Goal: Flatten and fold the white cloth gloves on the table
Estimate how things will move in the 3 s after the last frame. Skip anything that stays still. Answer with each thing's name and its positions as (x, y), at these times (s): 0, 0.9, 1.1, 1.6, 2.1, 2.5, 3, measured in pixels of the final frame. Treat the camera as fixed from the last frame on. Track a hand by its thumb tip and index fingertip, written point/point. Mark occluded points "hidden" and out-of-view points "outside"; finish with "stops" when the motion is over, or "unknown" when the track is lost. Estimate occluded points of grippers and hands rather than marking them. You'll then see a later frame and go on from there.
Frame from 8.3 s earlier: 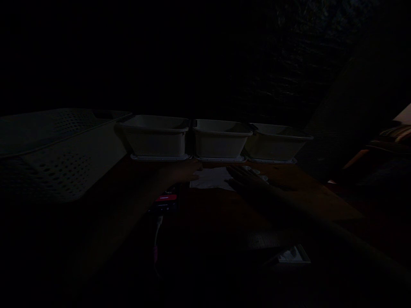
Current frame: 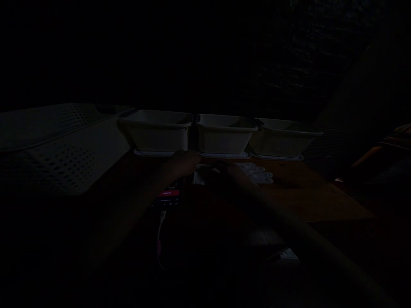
left hand: (196, 167)/(200, 165) (197, 162)/(203, 151) (202, 161)/(204, 152) (204, 161)/(204, 154) (204, 163)/(202, 156) (204, 166)/(200, 163) (201, 166)/(200, 161)
right hand: (215, 173)/(208, 169) (200, 157)/(198, 149) (206, 160)/(202, 158) (204, 159)/(205, 158) (204, 158)/(205, 157) (203, 155)/(203, 156) unknown

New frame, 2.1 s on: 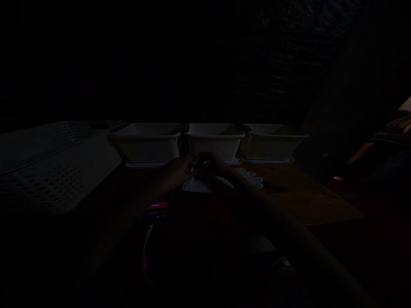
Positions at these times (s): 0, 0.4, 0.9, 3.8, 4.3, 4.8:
left hand: (194, 172)/(193, 165) (194, 174)/(191, 172) (192, 175)/(191, 169) (187, 173)/(188, 171) stops

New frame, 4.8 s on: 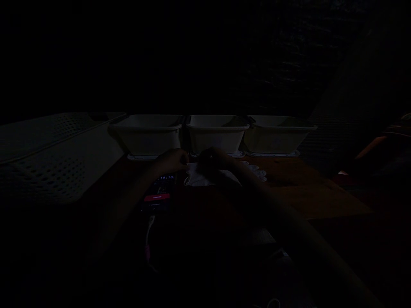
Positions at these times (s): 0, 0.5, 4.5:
right hand: (205, 163)/(200, 163) (218, 155)/(211, 156) (200, 172)/(195, 168)

